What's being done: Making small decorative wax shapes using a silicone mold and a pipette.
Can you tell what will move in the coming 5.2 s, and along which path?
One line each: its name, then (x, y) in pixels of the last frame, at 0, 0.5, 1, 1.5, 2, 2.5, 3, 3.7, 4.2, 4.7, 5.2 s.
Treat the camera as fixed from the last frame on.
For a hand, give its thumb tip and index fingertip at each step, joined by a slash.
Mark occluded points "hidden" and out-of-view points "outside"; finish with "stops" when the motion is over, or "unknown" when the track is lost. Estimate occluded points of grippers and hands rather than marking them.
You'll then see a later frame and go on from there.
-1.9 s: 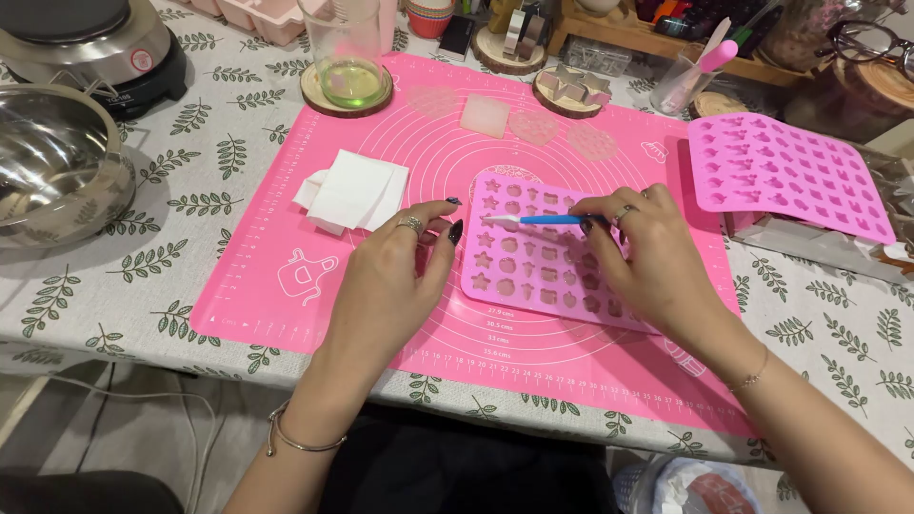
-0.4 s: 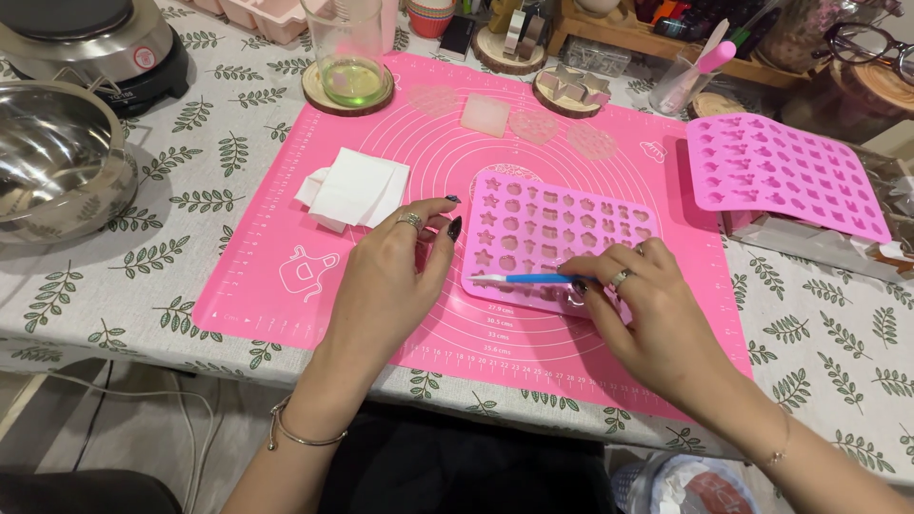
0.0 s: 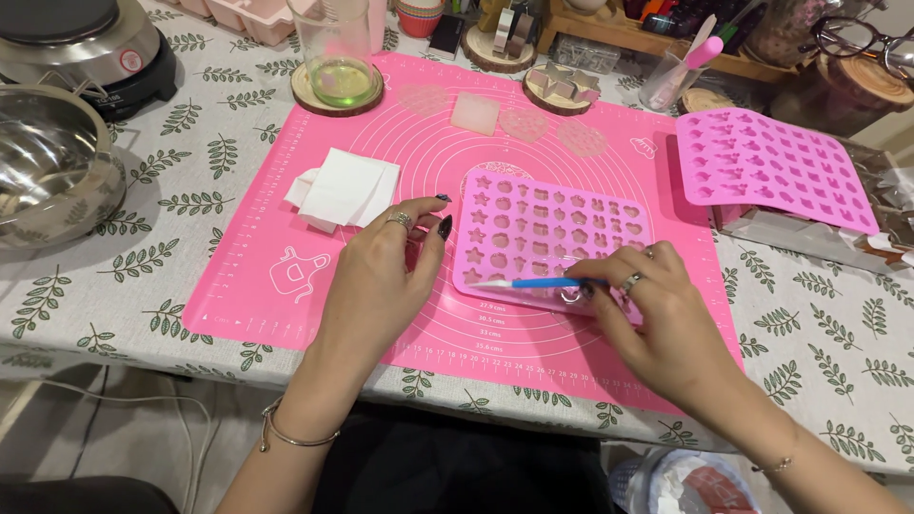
blue-handled silicone spatula tool: (541, 283) (568, 177) (563, 178) (556, 225) (557, 281) (585, 207) (577, 180) (570, 269) (573, 291) (593, 184) (588, 205)
right hand: (599, 298)/(577, 277) (608, 186)/(596, 176) (603, 185)/(590, 173) (603, 236)/(585, 218) (612, 298)/(590, 277) (632, 220)/(618, 205) (615, 187)/(602, 175) (621, 282)/(604, 263) (631, 308)/(610, 285) (632, 195)/(621, 184) (630, 215)/(616, 199)

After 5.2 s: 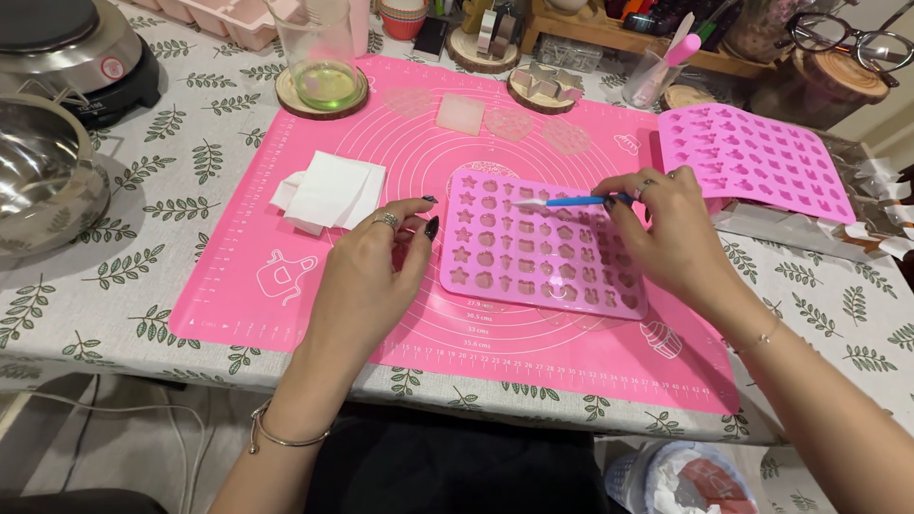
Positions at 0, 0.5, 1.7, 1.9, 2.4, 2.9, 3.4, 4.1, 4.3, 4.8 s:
blue-handled silicone spatula tool: (574, 201) (580, 247) (600, 186) (594, 182) (596, 241) (597, 288) (603, 230) (579, 184) (578, 197) (578, 252)
right hand: (615, 210)/(601, 195) (629, 261)/(612, 241) (637, 195)/(625, 185) (631, 190)/(620, 180) (642, 253)/(627, 235) (652, 308)/(633, 282) (654, 243)/(635, 225) (618, 193)/(603, 182) (622, 207)/(606, 192) (630, 268)/(610, 246)

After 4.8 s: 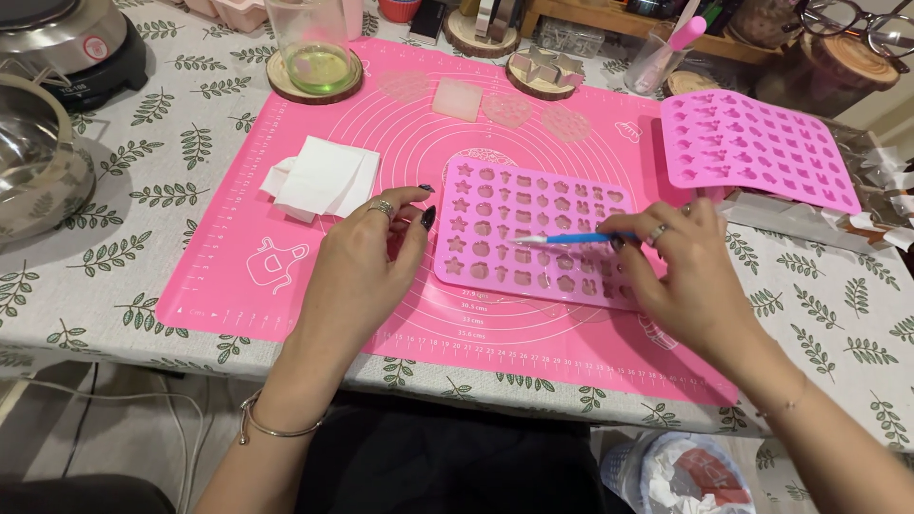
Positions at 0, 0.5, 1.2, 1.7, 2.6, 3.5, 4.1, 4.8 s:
blue-handled silicone spatula tool: (576, 238) (574, 282) (610, 180) (593, 183) (594, 270) (606, 171) (606, 227) (606, 279)
right hand: (628, 254)/(608, 231) (628, 301)/(608, 277) (654, 187)/(639, 178) (634, 191)/(621, 181) (648, 288)/(629, 265) (645, 182)/(632, 172) (654, 241)/(635, 223) (659, 298)/(642, 274)

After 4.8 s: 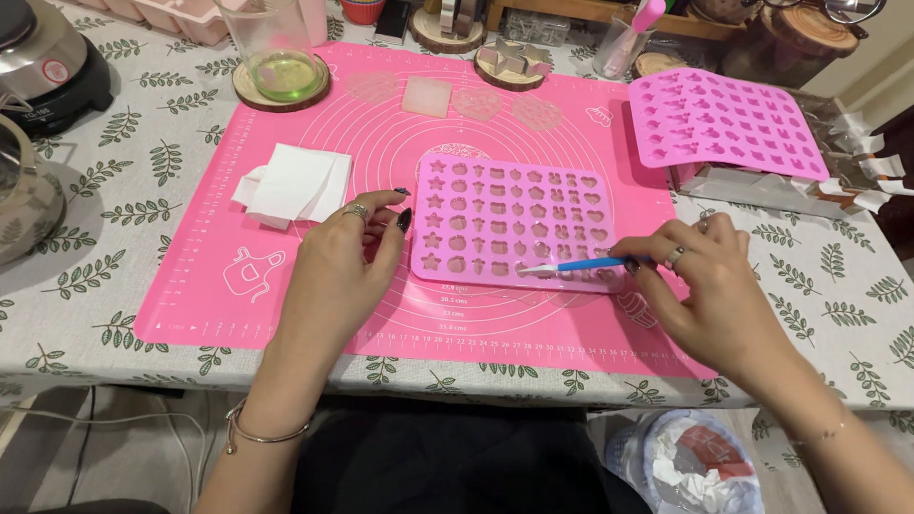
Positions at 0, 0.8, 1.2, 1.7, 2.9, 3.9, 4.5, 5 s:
blue-handled silicone spatula tool: (586, 264) (574, 176) (565, 166) (569, 235) (558, 265) (554, 245) (532, 278) (526, 262)
right hand: (638, 279)/(620, 256) (616, 182)/(602, 172) (606, 172)/(591, 163) (619, 247)/(602, 228) (610, 281)/(591, 261) (609, 260)/(589, 239) (583, 291)/(565, 272) (576, 275)/(556, 255)

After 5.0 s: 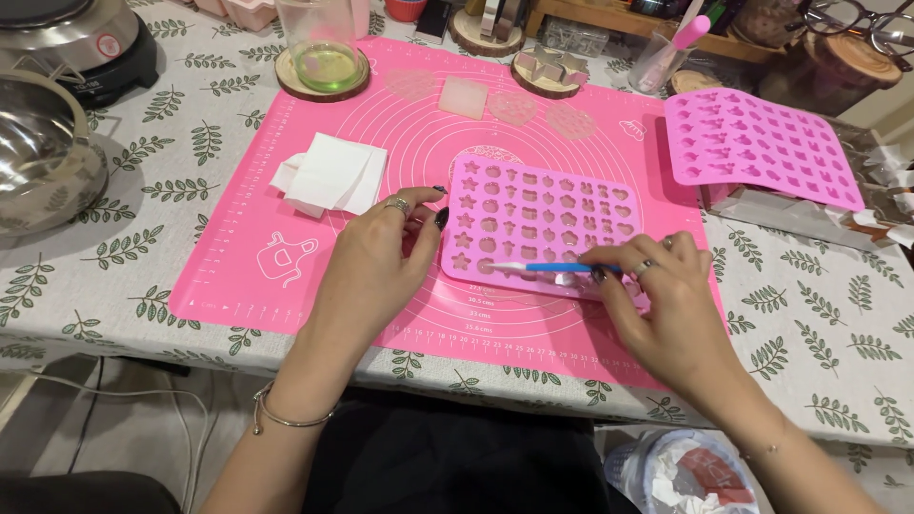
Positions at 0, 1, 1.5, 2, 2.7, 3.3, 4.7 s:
blue-handled silicone spatula tool: (556, 267) (532, 260) (560, 260) (574, 271) (601, 285) (632, 293) (650, 248)
right hand: (605, 284)/(587, 262) (585, 275)/(568, 254) (614, 276)/(596, 255) (629, 289)/(611, 268) (653, 306)/(637, 283) (688, 317)/(672, 293) (702, 267)/(684, 247)

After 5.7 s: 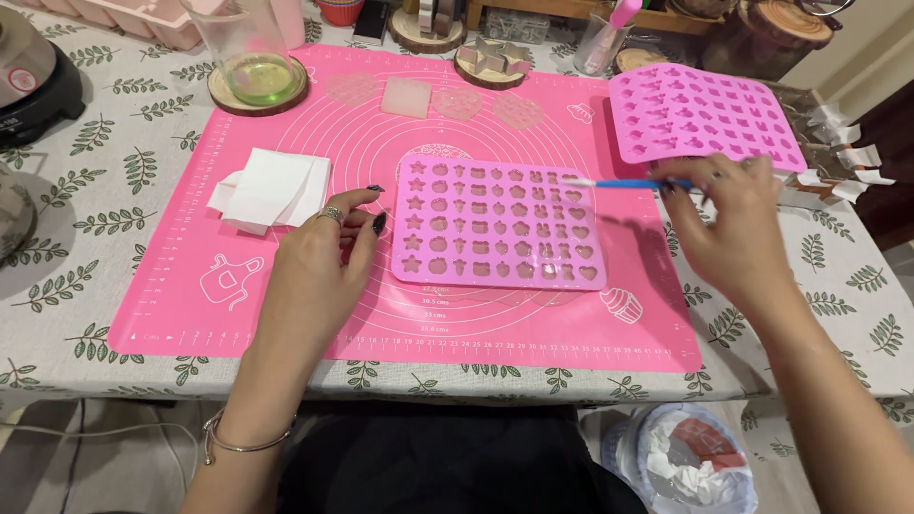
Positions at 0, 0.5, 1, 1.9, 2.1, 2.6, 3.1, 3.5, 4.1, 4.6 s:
blue-handled silicone spatula tool: (624, 183) (608, 184) (617, 245) (633, 174) (623, 171) (636, 223) (642, 271) (645, 285) (629, 171) (625, 181)
right hand: (673, 195)/(660, 185) (650, 193)/(635, 182) (668, 261)/(649, 243) (676, 183)/(663, 174) (663, 183)/(651, 169) (683, 241)/(667, 220) (696, 291)/(676, 269) (701, 307)/(681, 281) (667, 183)/(657, 170) (662, 192)/(651, 179)

